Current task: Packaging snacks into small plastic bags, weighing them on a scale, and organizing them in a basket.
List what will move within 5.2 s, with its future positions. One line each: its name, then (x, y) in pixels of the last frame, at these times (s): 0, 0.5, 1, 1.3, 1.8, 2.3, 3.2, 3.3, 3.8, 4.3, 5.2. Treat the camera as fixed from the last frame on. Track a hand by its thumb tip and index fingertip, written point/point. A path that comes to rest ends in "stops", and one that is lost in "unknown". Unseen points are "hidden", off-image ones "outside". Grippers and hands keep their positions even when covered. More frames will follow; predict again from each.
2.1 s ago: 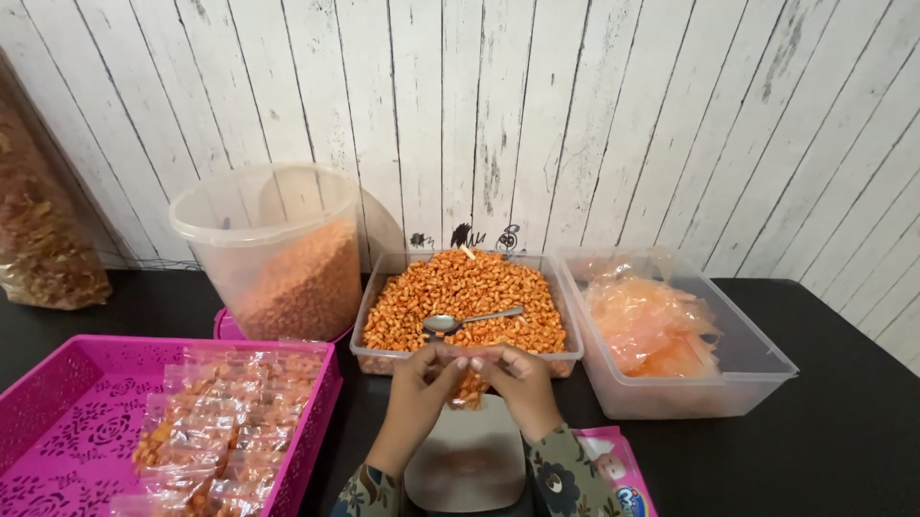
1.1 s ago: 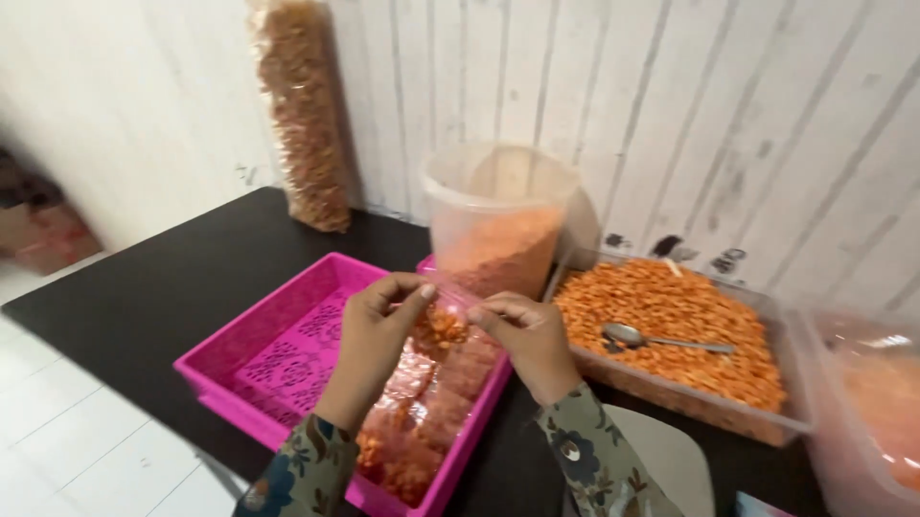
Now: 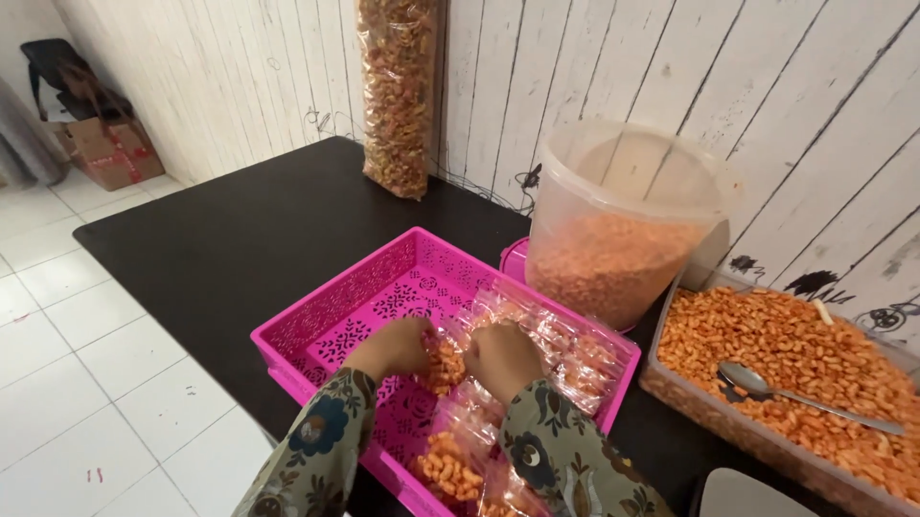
small clear zip bag: hidden hidden hidden hidden hidden hidden outside outside (828, 380) (775, 375) (804, 381)
left hand: (428, 379)/(434, 346) (435, 377)/(437, 336) (502, 302)/(509, 292) (704, 345)/(709, 338) outside outside outside outside (776, 377)/(773, 361) (785, 366)/(776, 357) (815, 400)/(835, 350)
right hand: (469, 361)/(481, 369) (476, 351)/(486, 354) (563, 335)/(554, 327) (778, 375)/(769, 365) outside outside outside outside (876, 405)/outside (777, 385)/(773, 370) (810, 382)/(810, 389)

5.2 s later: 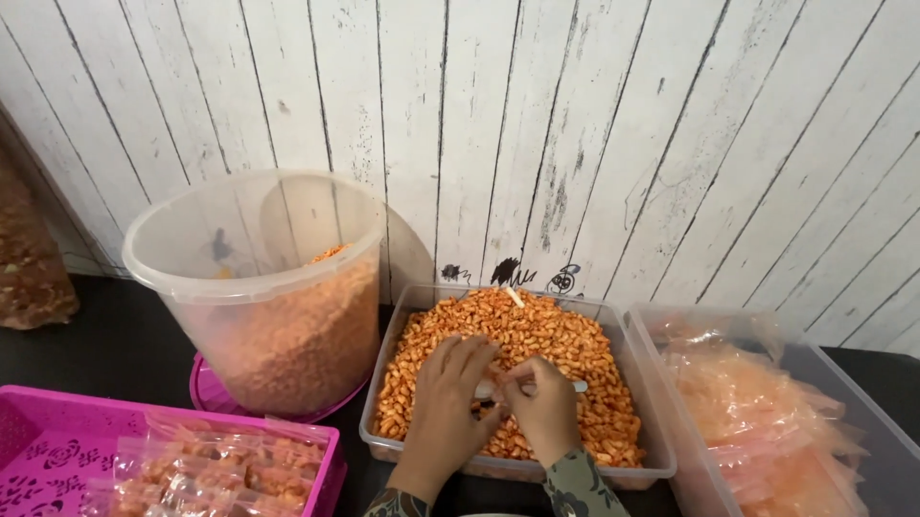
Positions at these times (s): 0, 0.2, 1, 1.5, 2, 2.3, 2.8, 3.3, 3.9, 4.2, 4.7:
small clear zip bag: (493, 385) (486, 383) (441, 364) (436, 367) (438, 368) (454, 383) (460, 394) (457, 388) (438, 373) stops
metal spoon: (523, 388) (523, 388) (510, 388) (509, 407) (523, 374) (533, 367) (509, 385) (501, 372) (513, 376) (506, 389) (527, 380)
left hand: (499, 405)/(496, 350) (498, 403)/(488, 348) (467, 374)/(428, 322) (454, 375)/(425, 321) (457, 373)/(430, 330) (478, 395)/(460, 349) (483, 405)/(481, 370) (482, 411)/(464, 363) (466, 375)/(436, 344) (465, 372)/(443, 346) (470, 379)/(433, 335)
right hand: (506, 377)/(508, 385) (503, 383)/(504, 385) (550, 392)/(552, 375) (531, 392)/(530, 408) (582, 350)/(572, 368) (594, 340)/(583, 356) (546, 357)/(534, 371) (535, 358)/(526, 354) (554, 357)/(545, 366) (547, 366)/(535, 377) (582, 349)/(571, 368)

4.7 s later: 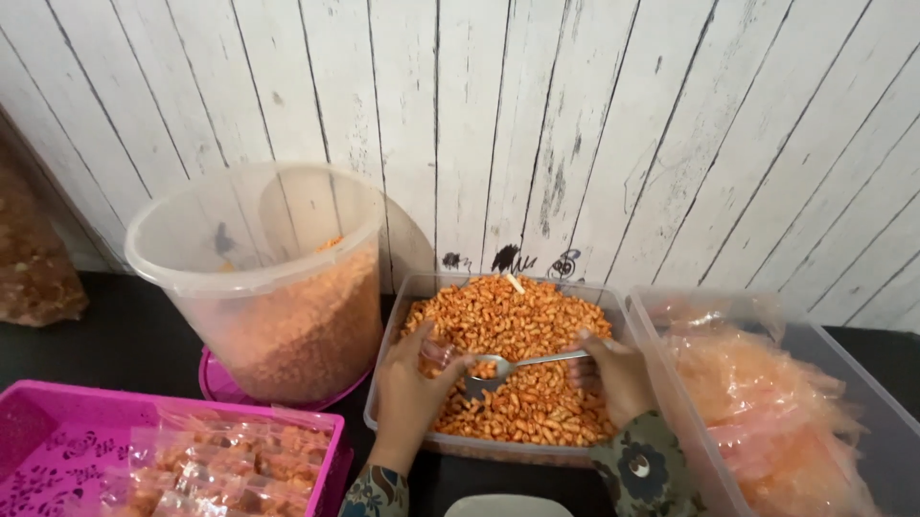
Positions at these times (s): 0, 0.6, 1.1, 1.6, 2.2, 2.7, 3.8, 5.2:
small clear zip bag: (438, 359) (456, 366) (424, 350) (423, 352) (433, 357) (461, 359) (420, 351) (434, 353)
metal spoon: (526, 362) (505, 347) (529, 339) (516, 372) (538, 359) (515, 344) (517, 367) (513, 314)
left hand: (469, 362)/(433, 320) (491, 383)/(455, 325) (451, 345)/(423, 320) (461, 353)/(412, 315) (467, 359)/(438, 328) (493, 386)/(458, 325) (442, 338)/(424, 325) (473, 362)/(438, 332)
right hand: (581, 331)/(570, 350) (547, 322)/(538, 329) (589, 318)/(574, 332) (551, 346)/(542, 358) (596, 329)/(581, 343) (571, 316)/(559, 331) (562, 334)/(551, 353) (579, 286)/(565, 301)

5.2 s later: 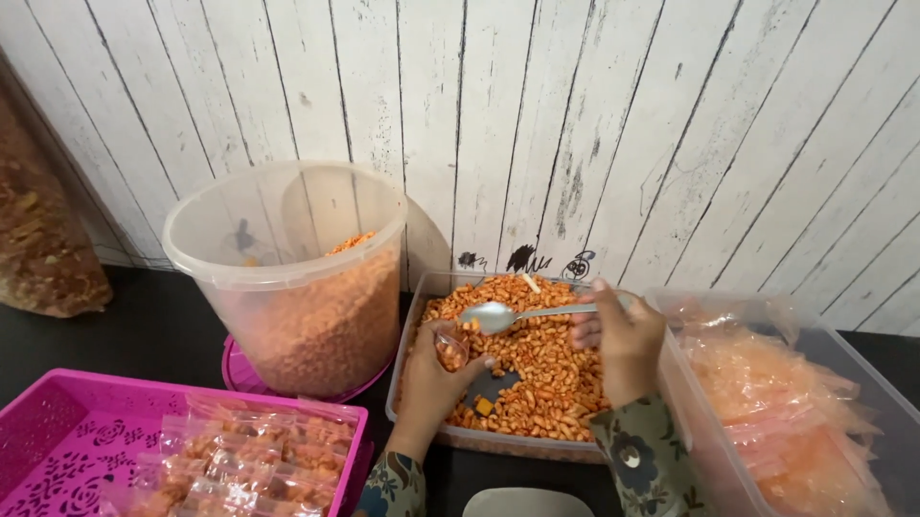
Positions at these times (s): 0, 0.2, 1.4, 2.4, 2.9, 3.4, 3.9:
small clear zip bag: (451, 350) (447, 352) (561, 485) outside stops
metal spoon: (529, 313) (557, 355) (519, 380) stops
left hand: (490, 360)/(455, 330) (482, 352)/(447, 322) (563, 443)/(551, 434) (444, 459)/(447, 448) (439, 473)/(444, 468) (505, 503)/(508, 481) (504, 493)/(501, 469)
right hand: (597, 286)/(582, 301) (623, 325)/(614, 343) (566, 445)/(567, 432) (607, 457)/(601, 460) (597, 469)/(588, 477) (558, 483)/(554, 475) (555, 478)/(552, 483)

